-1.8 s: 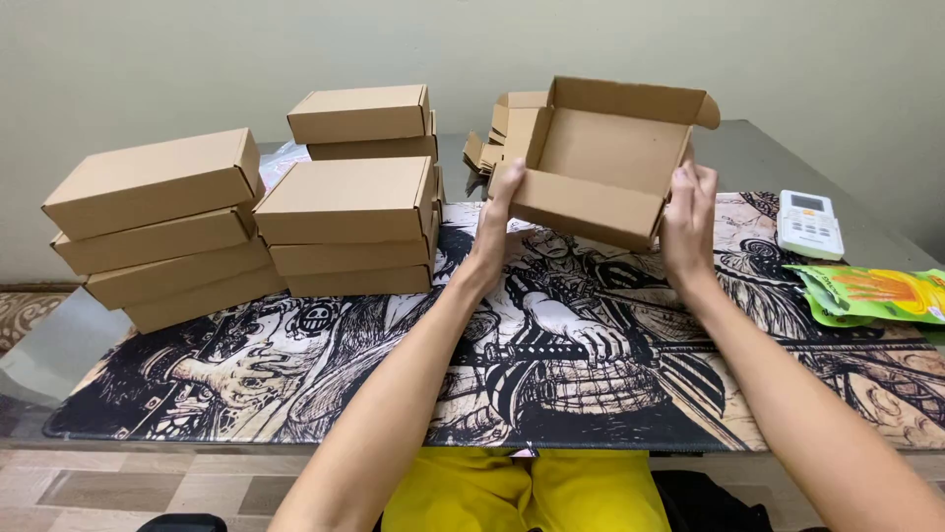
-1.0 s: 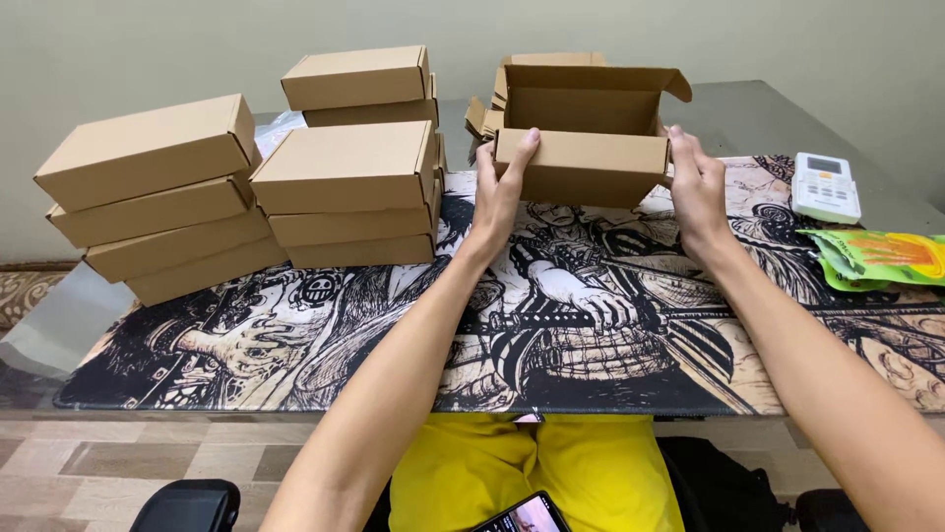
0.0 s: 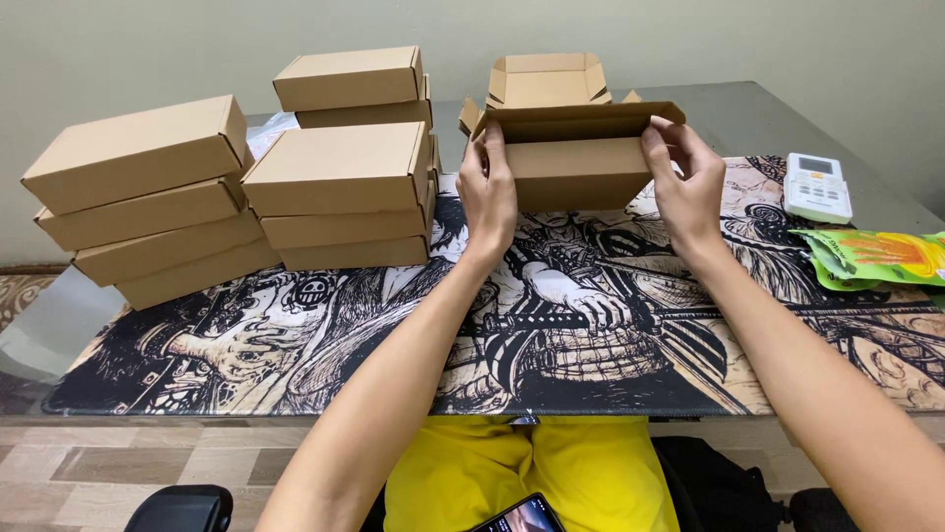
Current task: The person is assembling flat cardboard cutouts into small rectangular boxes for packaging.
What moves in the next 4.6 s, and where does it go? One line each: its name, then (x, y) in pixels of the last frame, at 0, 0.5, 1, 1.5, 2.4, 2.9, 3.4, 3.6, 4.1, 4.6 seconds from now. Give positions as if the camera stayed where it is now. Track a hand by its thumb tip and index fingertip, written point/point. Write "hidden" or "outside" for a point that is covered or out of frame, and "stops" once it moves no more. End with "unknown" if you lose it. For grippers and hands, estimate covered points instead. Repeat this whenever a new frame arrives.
brown cardboard mailer box: (576, 160) (577, 164) (567, 171) (571, 172) (574, 170) (575, 173) (576, 175) stops
left hand: (492, 124)/(502, 132) (511, 119)/(507, 137) (493, 114)/(492, 132) (510, 128)/(481, 111) (516, 128)/(496, 105) (514, 124)/(495, 102) (511, 125)/(498, 104) (512, 124)/(498, 105) (521, 121)/(513, 117) (495, 122)/(508, 123)
right hand: (648, 128)/(651, 118) (652, 125)/(658, 114) (610, 154)/(628, 122) (674, 126)/(657, 115) (660, 125)/(663, 104) (661, 123)/(663, 107) (659, 122)/(663, 105) (657, 123)/(663, 104) (663, 116)/(646, 121) (653, 128)/(643, 128)

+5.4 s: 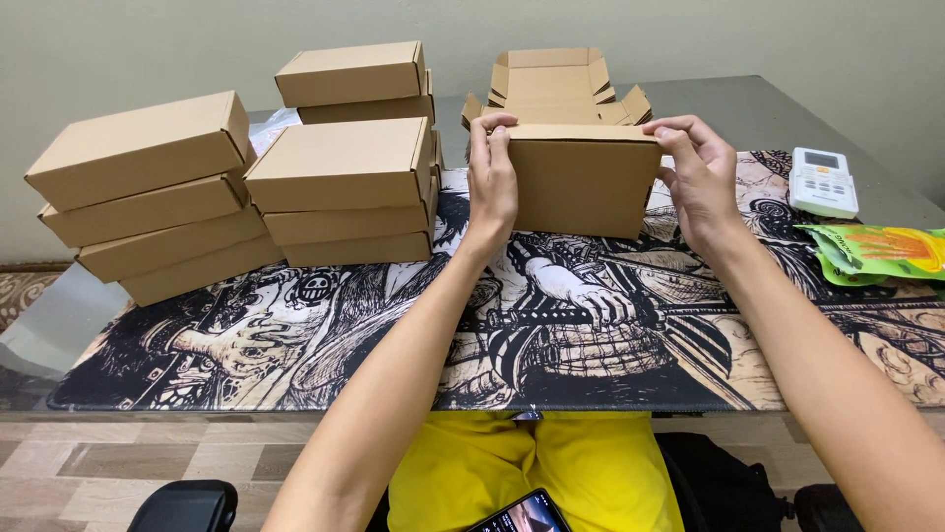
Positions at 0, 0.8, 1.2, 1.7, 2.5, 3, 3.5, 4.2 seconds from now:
brown cardboard mailer box: (580, 179) (577, 183) (575, 184) (582, 119) (322, 131) stops
left hand: (500, 127)/(513, 118) (496, 118)/(512, 139) (482, 109)/(491, 127) (424, 129)/(481, 140) (572, 246)/(571, 229) unknown
right hand: (654, 130)/(646, 126) (650, 123)/(646, 98) (638, 120)/(629, 119) (642, 79)/(658, 63) (347, 151)/(334, 98) (538, 118)/(535, 113) (554, 158)/(563, 137) (555, 161)/(562, 141)

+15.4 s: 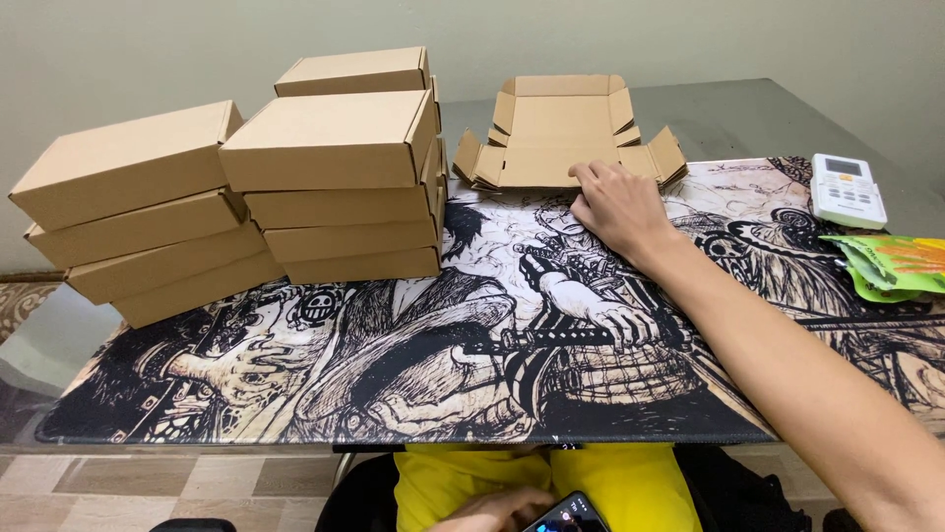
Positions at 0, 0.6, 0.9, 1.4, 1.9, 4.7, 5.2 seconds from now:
left hand: (549, 492)/(558, 503) outside/(565, 498) outside/(566, 503) (531, 492)/(534, 490) outside/(557, 507) unknown

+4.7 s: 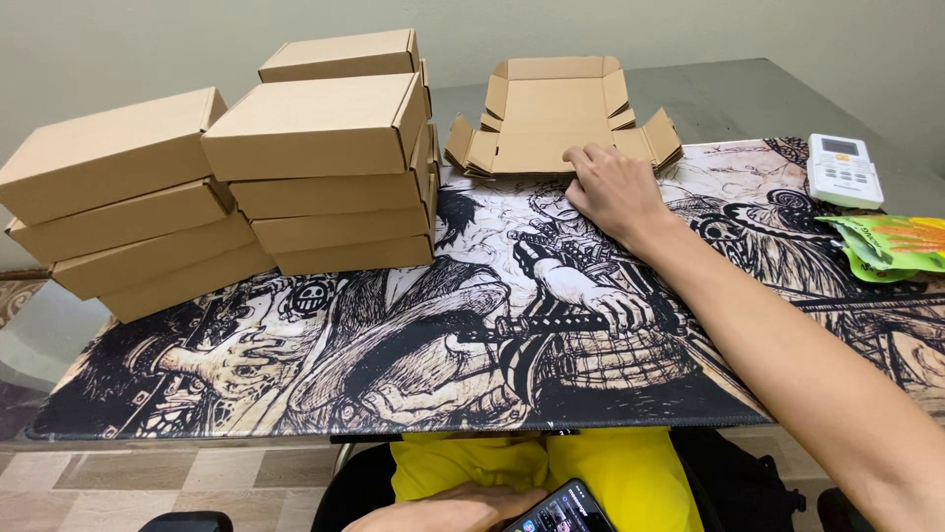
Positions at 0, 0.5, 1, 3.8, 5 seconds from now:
right hand: (576, 184)/(571, 166) (575, 185)/(571, 166) (572, 176)/(569, 161) (551, 180)/(555, 174) (585, 156)/(570, 157)

